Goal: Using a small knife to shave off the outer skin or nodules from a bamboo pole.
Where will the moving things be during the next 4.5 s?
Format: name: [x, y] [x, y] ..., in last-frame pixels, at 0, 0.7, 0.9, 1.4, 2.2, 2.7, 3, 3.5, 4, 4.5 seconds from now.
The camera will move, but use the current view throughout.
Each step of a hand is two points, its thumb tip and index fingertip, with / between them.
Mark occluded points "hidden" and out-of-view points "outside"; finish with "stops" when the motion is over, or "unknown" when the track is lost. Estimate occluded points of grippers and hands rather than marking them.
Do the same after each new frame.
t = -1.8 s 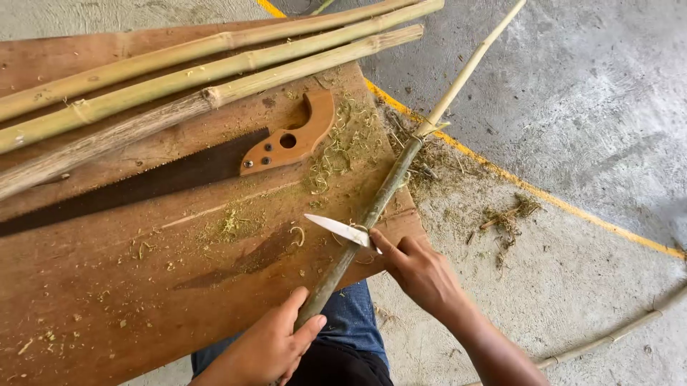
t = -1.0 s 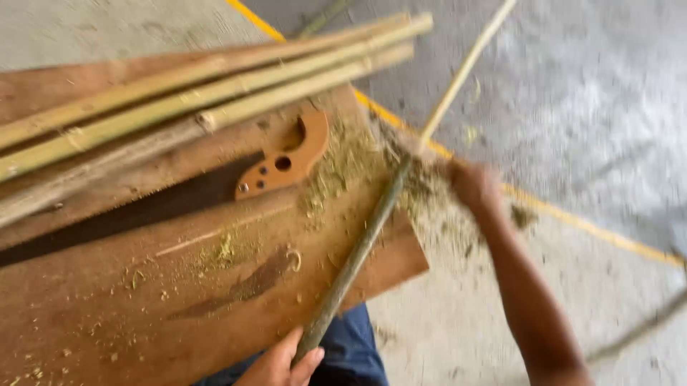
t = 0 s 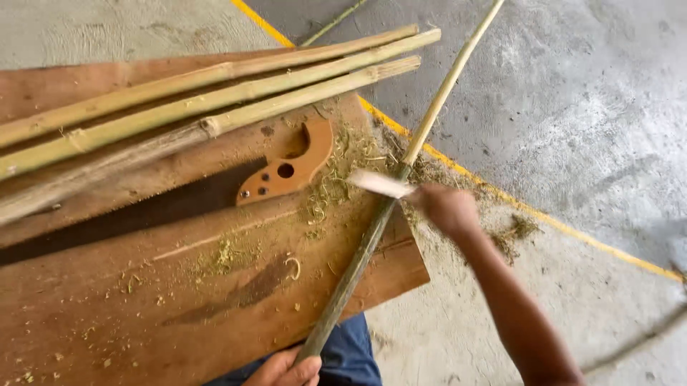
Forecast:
small knife: [395, 189] [381, 203] [410, 172] [413, 150] [425, 141] [375, 225] [376, 209] [416, 148] [428, 151] [386, 213]
left hand: [316, 362]/[313, 374] [311, 349]/[315, 373] [306, 347]/[317, 343] [312, 325]/[316, 357] [318, 348]/[322, 375] [332, 364]/[326, 347] [320, 361]/[306, 333] [317, 364]/[304, 339] [308, 359]/[291, 328] [311, 363]/[304, 354]
right hand: [417, 194]/[427, 205] [414, 185]/[418, 192] [423, 173]/[430, 185] [430, 162]/[420, 170] [431, 156]/[435, 178] [396, 217]/[412, 222] [408, 202]/[418, 206] [424, 195]/[435, 206] [438, 161]/[459, 183] [412, 215]/[417, 211]

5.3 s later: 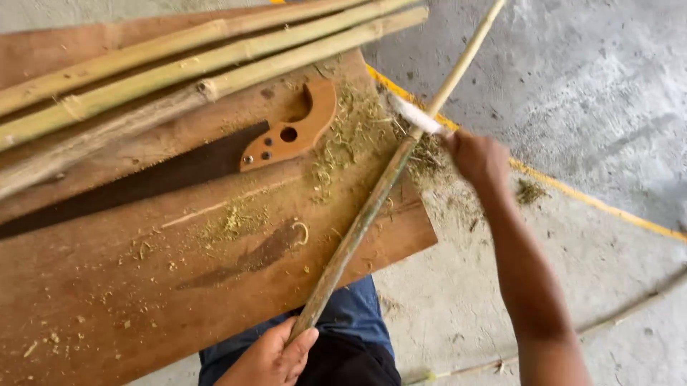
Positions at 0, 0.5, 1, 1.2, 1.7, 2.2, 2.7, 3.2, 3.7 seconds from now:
partly shaved green bamboo pole: [399, 161] [399, 167] [400, 167] [399, 158] [404, 178] [415, 175] [409, 166] [407, 170] [413, 158]
small knife: [429, 124] [394, 189] [427, 144] [453, 107] [427, 153] [408, 178] [468, 116] [425, 149] [447, 137]
left hand: [314, 334]/[320, 339] [312, 338]/[315, 347] [309, 341]/[303, 358] [312, 330]/[306, 348] [313, 334]/[297, 323] [312, 331]/[296, 313] [317, 326]/[297, 318] [319, 329]/[303, 323] [323, 325]/[309, 323]
right hand: [441, 141]/[454, 157] [418, 186]/[435, 192] [448, 136]/[457, 161] [455, 137]/[462, 163] [429, 180]/[443, 187] [441, 177]/[449, 198] [458, 190]/[462, 192] [439, 161]/[444, 178] [461, 159]/[467, 175]

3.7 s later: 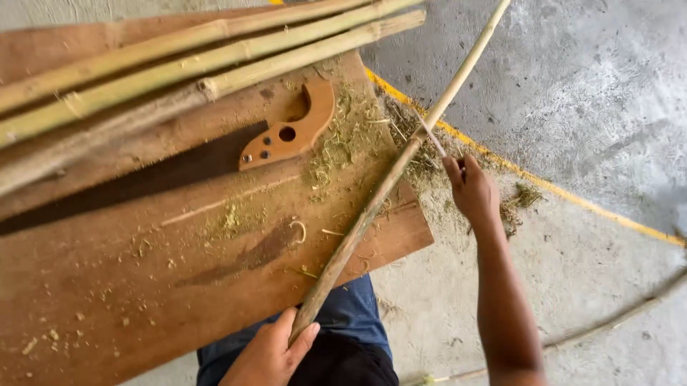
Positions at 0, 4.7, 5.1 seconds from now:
partly shaved green bamboo pole: [403, 163] [381, 175] [387, 167]
small knife: [436, 143] [416, 165] [412, 184]
left hand: [316, 327]/[302, 325] [276, 336]/[264, 329] [285, 344]/[269, 317]
right hand: [449, 164]/[456, 179] [424, 181]/[435, 181] [416, 203]/[423, 205]

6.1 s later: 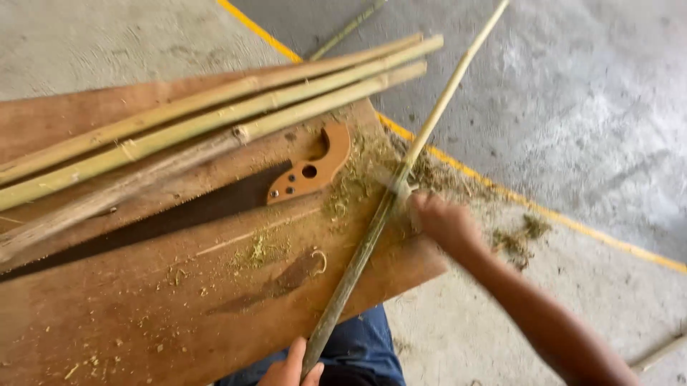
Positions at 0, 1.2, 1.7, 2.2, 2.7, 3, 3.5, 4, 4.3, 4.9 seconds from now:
partly shaved green bamboo pole: [392, 193] [397, 183] [399, 190] [400, 188] [392, 183] [397, 180] [400, 187] [395, 179] [395, 179] [404, 183]
small knife: [397, 187] [348, 282] [403, 187] [386, 225] [417, 167] [372, 236] [366, 247] [419, 160] [409, 170] [376, 238]
left hand: [317, 369]/[304, 338] [316, 364]/[300, 333] [317, 363]/[302, 342] [310, 365]/[295, 336] [323, 360]/[316, 337] [323, 357]/[308, 329] [323, 366]/[311, 330] [320, 359]/[310, 339] [318, 355]/[301, 323] [320, 361]/[309, 336]
right hand: [428, 207]/[427, 191] [379, 282]/[382, 273] [403, 267]/[400, 253] [425, 237]/[414, 221] [436, 188]/[440, 188] [407, 247]/[407, 237] [405, 251]/[404, 242] [439, 178]/[442, 177] [438, 188]/[443, 183] [411, 243]/[409, 228]

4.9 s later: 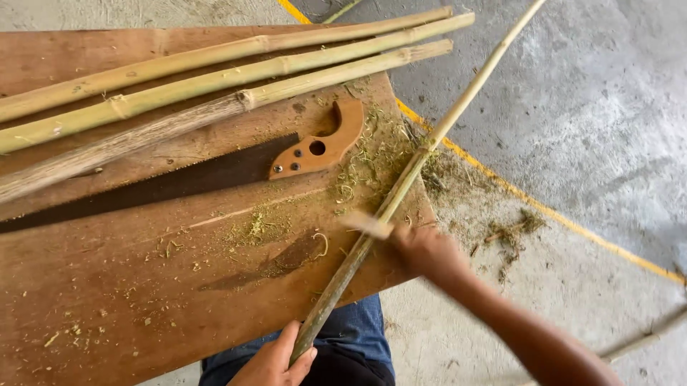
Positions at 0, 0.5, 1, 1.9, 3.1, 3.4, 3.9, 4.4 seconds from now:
partly shaved green bamboo pole: [411, 172] [412, 184] [408, 174] [413, 174] [407, 163] [396, 169] [409, 181] [409, 177]
small knife: [376, 227] [457, 157] [389, 201] [449, 156] [453, 130] [457, 112] [438, 154] [354, 275]
left hand: [313, 352]/[302, 325] [305, 376]/[297, 335] [309, 354]/[296, 323] [302, 355]/[289, 317] [314, 367]/[319, 359] [311, 365]/[322, 348] [315, 363]/[312, 361] [319, 359]/[314, 363]
right hand: [412, 235]/[411, 219] [437, 190]/[443, 185] [425, 226]/[424, 205] [463, 175]/[468, 163] [461, 156]/[467, 152] [471, 132]/[473, 133] [441, 168]/[446, 167] [385, 284]/[390, 272]

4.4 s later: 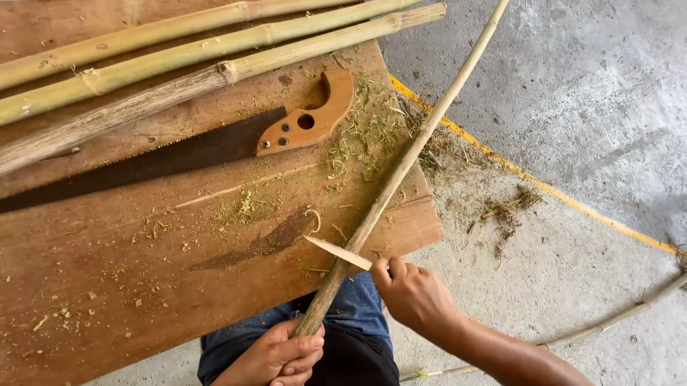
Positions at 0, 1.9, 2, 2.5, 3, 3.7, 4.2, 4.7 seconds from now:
small knife: [352, 258] [374, 205] [420, 143] [369, 215] [414, 150] [447, 119] [399, 169] [377, 188]
right hand: [383, 267]/[388, 255] [425, 187]/[433, 176] [426, 182]/[433, 171] [408, 226]/[408, 218] [429, 184]/[431, 176] [457, 162]/[459, 146] [419, 201]/[422, 191] [421, 196]/[430, 193]

